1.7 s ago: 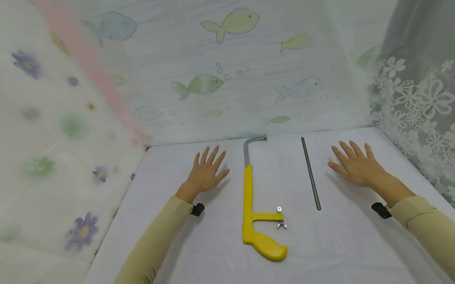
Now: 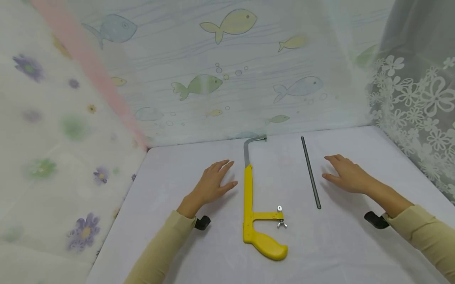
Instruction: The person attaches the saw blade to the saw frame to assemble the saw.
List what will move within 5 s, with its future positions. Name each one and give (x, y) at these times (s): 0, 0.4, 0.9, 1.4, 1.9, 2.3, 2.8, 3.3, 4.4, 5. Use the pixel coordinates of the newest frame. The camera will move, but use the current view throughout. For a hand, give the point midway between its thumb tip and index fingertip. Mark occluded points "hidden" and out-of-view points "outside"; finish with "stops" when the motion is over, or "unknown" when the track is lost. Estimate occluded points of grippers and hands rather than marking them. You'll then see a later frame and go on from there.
left hand: (233, 173) (236, 174) (242, 181) (248, 189) (254, 198) (260, 206) (265, 213) (267, 216) (270, 217) (271, 218)
right hand: (321, 167) (321, 169) (318, 174) (316, 178) (315, 183) (313, 184) (314, 182) (312, 182) (309, 182) (306, 184)

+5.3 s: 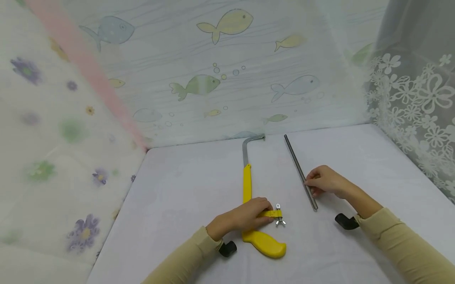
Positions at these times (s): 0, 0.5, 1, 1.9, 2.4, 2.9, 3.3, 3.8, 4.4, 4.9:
thin metal saw blade: (301, 172) (293, 173) (287, 173) (281, 169) (280, 169) (278, 170) (275, 171) (272, 172) stops
right hand: (302, 184) (296, 185) (290, 184) (284, 179) (283, 180) (280, 184) (279, 186) (275, 187) stops

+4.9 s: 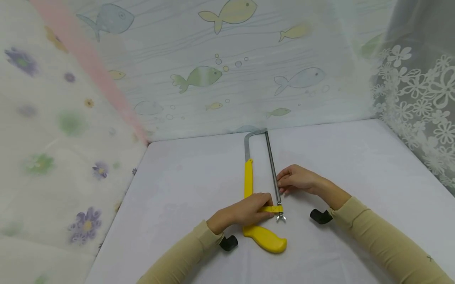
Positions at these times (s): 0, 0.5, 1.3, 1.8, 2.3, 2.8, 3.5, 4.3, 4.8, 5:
right hand: (275, 182) (278, 185) (283, 203) (283, 219) (284, 222) (285, 224) (281, 225) (285, 223) (282, 224) (280, 222)

